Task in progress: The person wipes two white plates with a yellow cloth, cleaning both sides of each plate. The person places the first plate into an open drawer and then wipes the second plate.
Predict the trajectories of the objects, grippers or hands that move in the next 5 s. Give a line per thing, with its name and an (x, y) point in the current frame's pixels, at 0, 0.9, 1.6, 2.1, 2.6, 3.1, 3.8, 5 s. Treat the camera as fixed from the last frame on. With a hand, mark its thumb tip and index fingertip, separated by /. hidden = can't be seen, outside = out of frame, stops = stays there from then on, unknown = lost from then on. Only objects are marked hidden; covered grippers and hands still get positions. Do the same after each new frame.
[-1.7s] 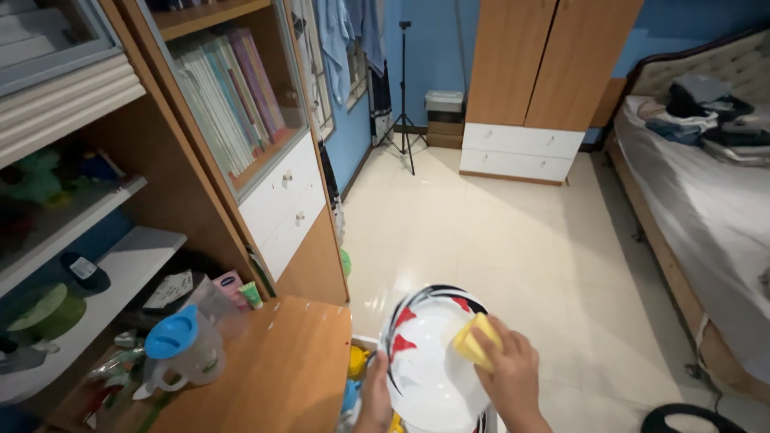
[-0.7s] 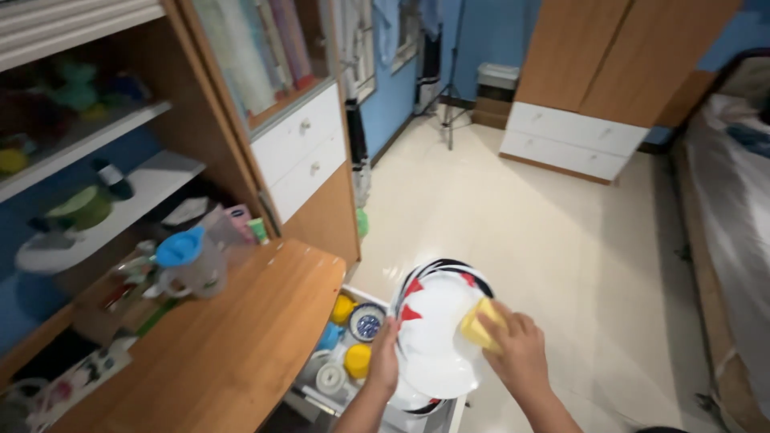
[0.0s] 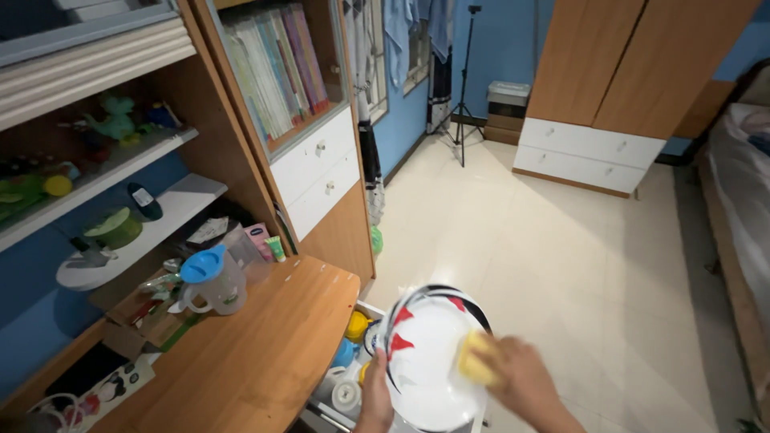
white plate with red and black pattern: (434, 358) (403, 334) (387, 331) (412, 348) (424, 333) (442, 340) (443, 356) (432, 340)
yellow cloth: (476, 358) (454, 325) (344, 339) (453, 322) (387, 341) (486, 316) (452, 394) (458, 358)
left hand: (379, 347)/(396, 343) (350, 314)/(374, 315) (335, 303)/(352, 325) (365, 323)/(376, 326) (374, 307)/(393, 322) (391, 321)/(397, 321) (388, 348)/(391, 344) (381, 329)/(384, 327)
right hand: (487, 378)/(468, 352) (458, 353)/(449, 316) (353, 368)/(338, 327) (444, 345)/(456, 312) (390, 368)/(382, 330) (486, 343)/(485, 305) (472, 418)/(444, 383) (464, 388)/(455, 349)

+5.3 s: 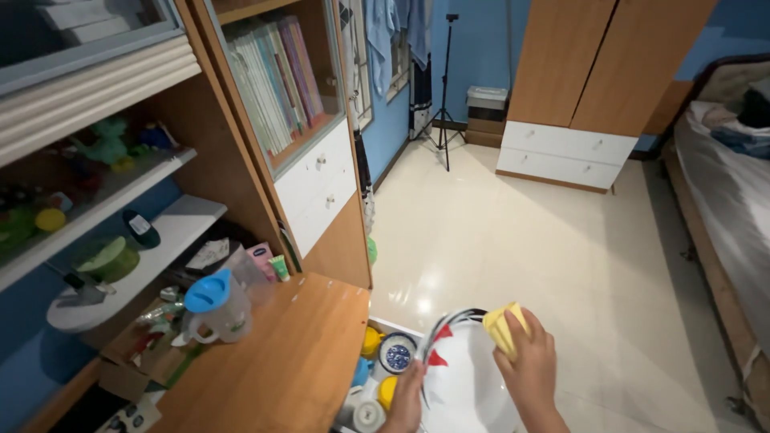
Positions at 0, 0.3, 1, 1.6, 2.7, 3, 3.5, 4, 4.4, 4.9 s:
white plate with red and black pattern: (467, 375) (456, 373) (426, 363) (430, 347) (465, 337) (495, 362) (486, 354) (501, 376) (480, 364) (427, 356)
yellow cloth: (504, 328) (447, 323) (466, 348) (398, 364) (478, 379) (537, 327) (478, 393) (522, 314) (447, 340) (468, 333)
left hand: (417, 365)/(419, 358) (405, 357)/(405, 354) (376, 337)/(385, 337) (373, 322)/(399, 328) (408, 322)/(424, 327) (436, 345)/(458, 344) (426, 345)/(449, 341) (442, 356)/(459, 358) (421, 342)/(436, 342) (374, 331)/(395, 332)
right hand: (499, 353)/(506, 316) (441, 344)/(454, 309) (464, 376)/(465, 338) (403, 392)/(389, 350) (486, 394)/(468, 370) (542, 355)/(537, 317) (491, 414)/(468, 384) (523, 340)/(524, 303) (450, 371)/(448, 331) (474, 356)/(464, 326)

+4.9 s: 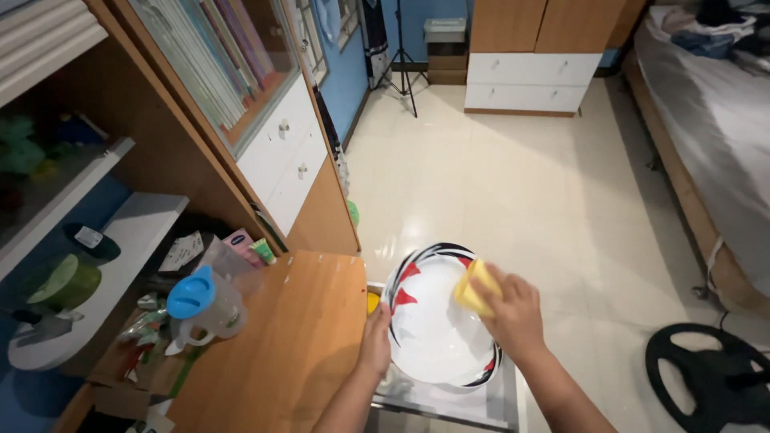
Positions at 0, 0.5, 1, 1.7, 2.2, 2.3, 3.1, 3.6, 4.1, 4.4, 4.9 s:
white plate with red and black pattern: (440, 316) (421, 320) (427, 326) (432, 336) (448, 343) (450, 345) (448, 322) (453, 343) (452, 327) (454, 325) (470, 339)
yellow cloth: (476, 286) (422, 358) (403, 361) (492, 306) (468, 299) (475, 301) (496, 314) (514, 357) (546, 347) (555, 327) (498, 297)
left hand: (384, 302)/(404, 298) (366, 309)/(386, 306) (373, 313)/(394, 309) (381, 315)/(400, 313) (400, 316)/(415, 316) (401, 316)/(418, 317) (364, 298)/(398, 282) (409, 306)/(430, 312) (394, 301)/(405, 298) (399, 309)/(408, 303) (450, 327)/(453, 328)
right hand: (485, 307)/(473, 281) (435, 365)/(410, 346) (420, 382)/(395, 354) (525, 309)/(518, 305) (466, 331)/(477, 283) (473, 315)/(486, 276) (493, 324)/(500, 308) (509, 363)/(505, 354) (525, 388)/(523, 338) (562, 330)/(558, 312) (492, 319)/(495, 274)

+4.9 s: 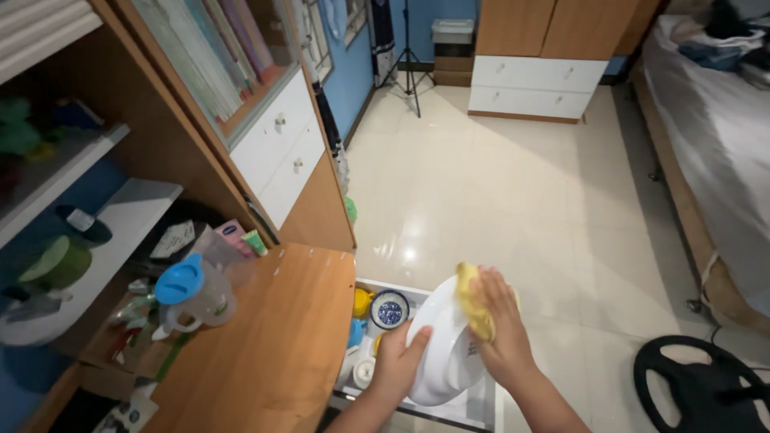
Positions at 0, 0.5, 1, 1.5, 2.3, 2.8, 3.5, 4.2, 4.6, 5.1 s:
white plate with red and black pattern: (446, 342) (483, 355) (504, 354) (503, 362) (462, 340) (435, 336) (393, 325) (418, 310) (455, 320) (468, 316)
yellow cloth: (475, 302) (507, 312) (533, 318) (532, 325) (531, 335) (477, 308) (440, 304) (457, 312) (494, 267) (501, 267)
left hand: (427, 329)/(431, 330) (470, 333)/(469, 335) (488, 340)/(490, 341) (465, 340)/(472, 339) (443, 332)/(447, 335) (421, 325)/(426, 324) (388, 311)/(389, 320) (404, 309)/(402, 322) (438, 317)/(439, 319) (454, 315)/(454, 319)
right hand: (468, 323)/(475, 278) (504, 340)/(497, 298) (544, 302)/(531, 270) (553, 338)/(539, 320) (548, 337)/(538, 325) (482, 290)/(472, 294) (447, 288)/(442, 283) (456, 304)/(453, 295) (489, 279)/(508, 265) (498, 275)/(501, 256)

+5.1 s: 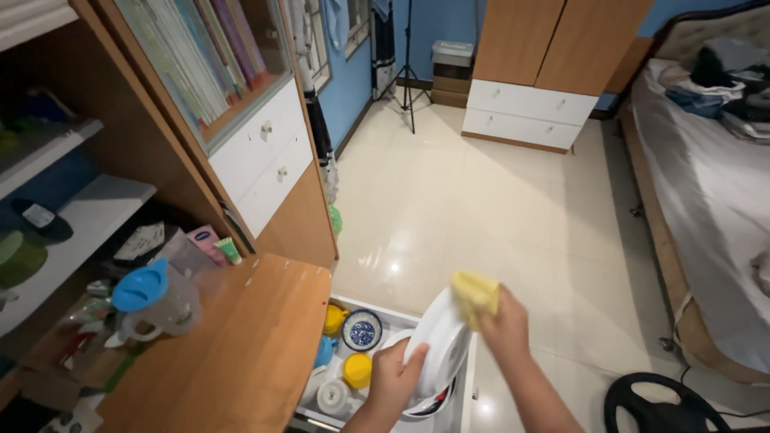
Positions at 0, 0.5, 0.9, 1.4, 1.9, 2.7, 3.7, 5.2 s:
white plate with red and black pattern: (438, 346) (427, 315) (447, 334) (430, 346) (409, 336) (369, 349) (394, 358) (427, 382)
yellow cloth: (475, 297) (492, 349) (489, 331) (466, 391) (417, 368) (368, 344) (408, 327) (434, 327)
left hand: (423, 345)/(424, 349) (381, 322)/(391, 318) (401, 339)/(411, 333) (380, 350)/(390, 341) (356, 332)/(370, 326) (336, 329)/(350, 340) (360, 334)/(371, 348) (398, 390)/(411, 394)
right hand: (472, 306)/(476, 286) (492, 362)/(493, 342) (498, 336)/(499, 322) (482, 373)/(461, 371) (440, 364)/(421, 347) (390, 354)/(371, 327) (415, 336)/(406, 314) (447, 340)/(435, 317)

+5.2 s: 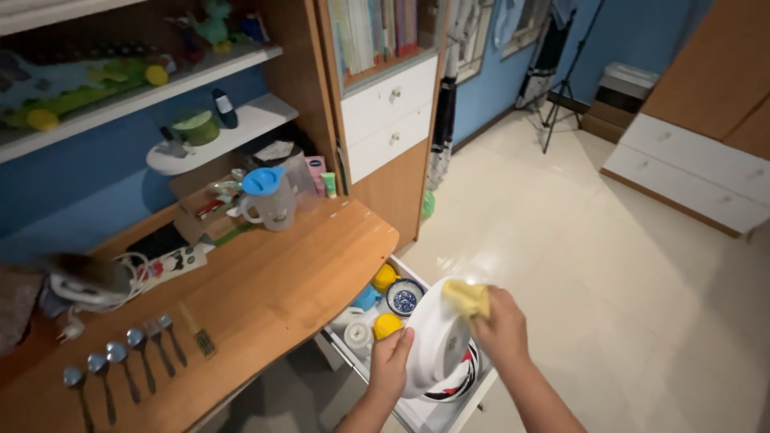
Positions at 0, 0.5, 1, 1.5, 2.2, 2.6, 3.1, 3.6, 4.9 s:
white plate with red and black pattern: (437, 338) (395, 317) (428, 344) (366, 312) (376, 311) (361, 306) (351, 299) (363, 259) (444, 311)
yellow cloth: (466, 298) (455, 361) (452, 298) (416, 363) (421, 268) (393, 261) (373, 264) (424, 310) (428, 345)
left hand: (410, 329)/(419, 340) (346, 327)/(361, 314) (390, 344)/(403, 356) (308, 327)/(319, 310) (345, 313)/(347, 333) (338, 304)/(323, 323) (336, 289)/(323, 307) (318, 263)/(329, 278) (388, 299)/(411, 309)
right hand: (472, 314)/(470, 290) (461, 376)/(458, 353) (466, 318)/(457, 290) (432, 371)/(421, 351) (420, 282)/(424, 266) (396, 280)/(400, 263) (375, 279)/(380, 263) (421, 300)/(434, 295) (423, 352)/(413, 339)

